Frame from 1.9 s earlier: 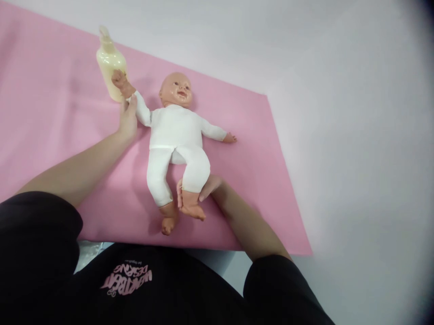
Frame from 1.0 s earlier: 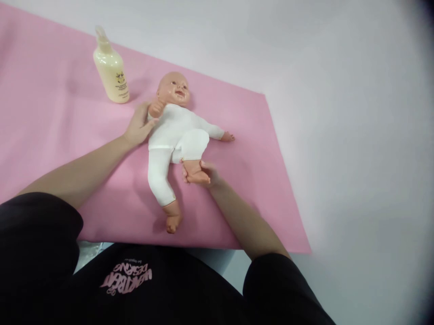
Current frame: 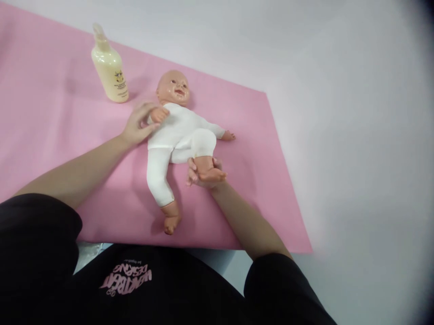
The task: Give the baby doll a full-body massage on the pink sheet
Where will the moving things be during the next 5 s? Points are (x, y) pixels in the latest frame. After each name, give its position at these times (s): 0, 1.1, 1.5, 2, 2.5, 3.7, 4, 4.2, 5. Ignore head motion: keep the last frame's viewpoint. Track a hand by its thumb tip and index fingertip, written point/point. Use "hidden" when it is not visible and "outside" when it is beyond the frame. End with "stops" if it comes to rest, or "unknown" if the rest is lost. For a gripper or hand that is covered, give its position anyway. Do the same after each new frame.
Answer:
left hand: (161, 125)/(159, 111) (165, 141)/(171, 131) (166, 135)/(169, 119) (121, 93)/(129, 95) (165, 134)/(168, 122) unknown
right hand: (213, 159)/(195, 169) (196, 143)/(186, 157) (196, 150)/(184, 163) (202, 215)/(183, 208) (213, 157)/(197, 170) (197, 217)/(177, 216) (215, 178)/(190, 185) (207, 146)/(192, 157) (200, 214)/(177, 204)

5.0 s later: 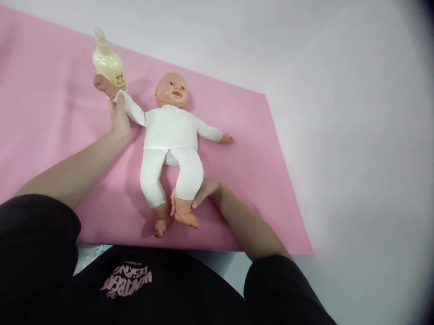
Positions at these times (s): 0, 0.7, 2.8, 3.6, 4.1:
left hand: (116, 94)/(120, 93) (166, 139)/(170, 126) (116, 92)/(115, 89) (169, 139)/(174, 129) (127, 98)/(132, 88)
right hand: (200, 215)/(177, 205) (198, 147)/(188, 157) (201, 214)/(171, 205) (198, 149)/(187, 157) (196, 206)/(175, 204)

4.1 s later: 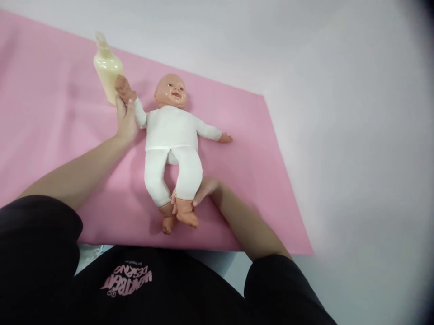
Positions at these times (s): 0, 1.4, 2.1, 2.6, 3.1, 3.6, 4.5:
left hand: (127, 100)/(132, 90) (152, 110)/(144, 103) (162, 128)/(161, 115) (164, 132)/(167, 121) (118, 94)/(119, 94) (105, 101)/(104, 97) unknown
right hand: (195, 205)/(175, 204) (202, 170)/(182, 171) (206, 159)/(187, 164) (197, 152)/(186, 158) (194, 199)/(172, 197) (192, 166)/(172, 176) (208, 141)/(203, 138)

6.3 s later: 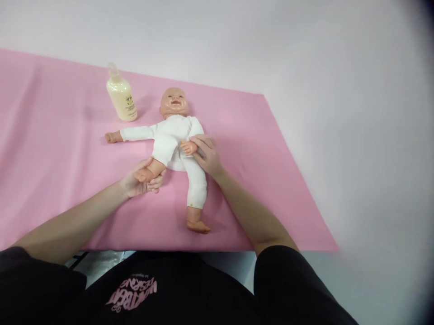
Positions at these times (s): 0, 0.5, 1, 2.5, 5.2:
left hand: (155, 155)/(160, 174) (148, 216)/(158, 219) (137, 176)/(151, 189) unknown
right hand: (191, 151)/(187, 141) (225, 131)/(236, 120) (207, 141)/(215, 127) (203, 143)/(210, 127) (204, 142)/(208, 129)

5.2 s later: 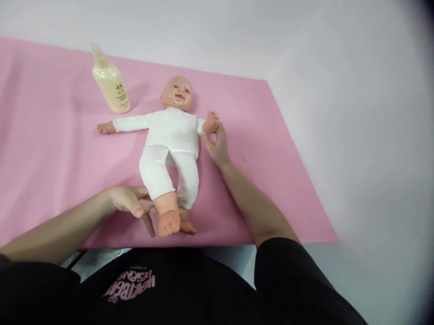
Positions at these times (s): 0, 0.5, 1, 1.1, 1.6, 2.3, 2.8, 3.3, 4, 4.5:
left hand: (141, 215)/(157, 214) (133, 232)/(164, 228) (143, 189)/(156, 197) (150, 172)/(159, 185) (150, 210)/(162, 210) (131, 167)/(144, 184) (151, 167)/(162, 183) (145, 222)/(155, 217) (155, 169)/(167, 177) (151, 215)/(163, 216)
right hand: (201, 134)/(205, 120) (228, 121)/(241, 109) (218, 125)/(232, 106) (208, 129)/(216, 110) (202, 133)/(205, 116) (204, 133)/(211, 116) (195, 138)/(194, 126) (226, 123)/(238, 112) (194, 140)/(190, 128) (228, 123)/(233, 108)

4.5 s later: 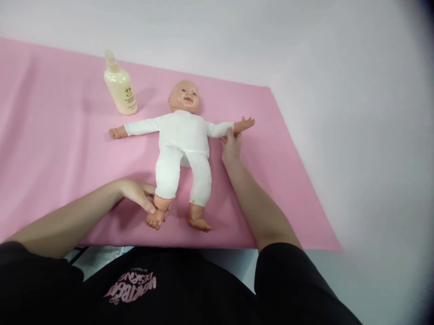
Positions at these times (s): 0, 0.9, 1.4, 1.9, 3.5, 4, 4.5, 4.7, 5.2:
left hand: (155, 213)/(166, 216) (151, 158)/(163, 173) (153, 221)/(165, 217) (136, 149)/(149, 174) (147, 139)/(155, 166) (148, 191)/(159, 206) (143, 158)/(152, 178) (156, 159)/(166, 174) (150, 220)/(165, 217)
right hand: (232, 127)/(237, 113) (199, 143)/(197, 130) (231, 125)/(236, 116) (219, 132)/(227, 117) (200, 142)/(200, 129) (216, 131)/(222, 118) (212, 134)/(217, 118) (198, 143)/(191, 135) (227, 126)/(239, 113)

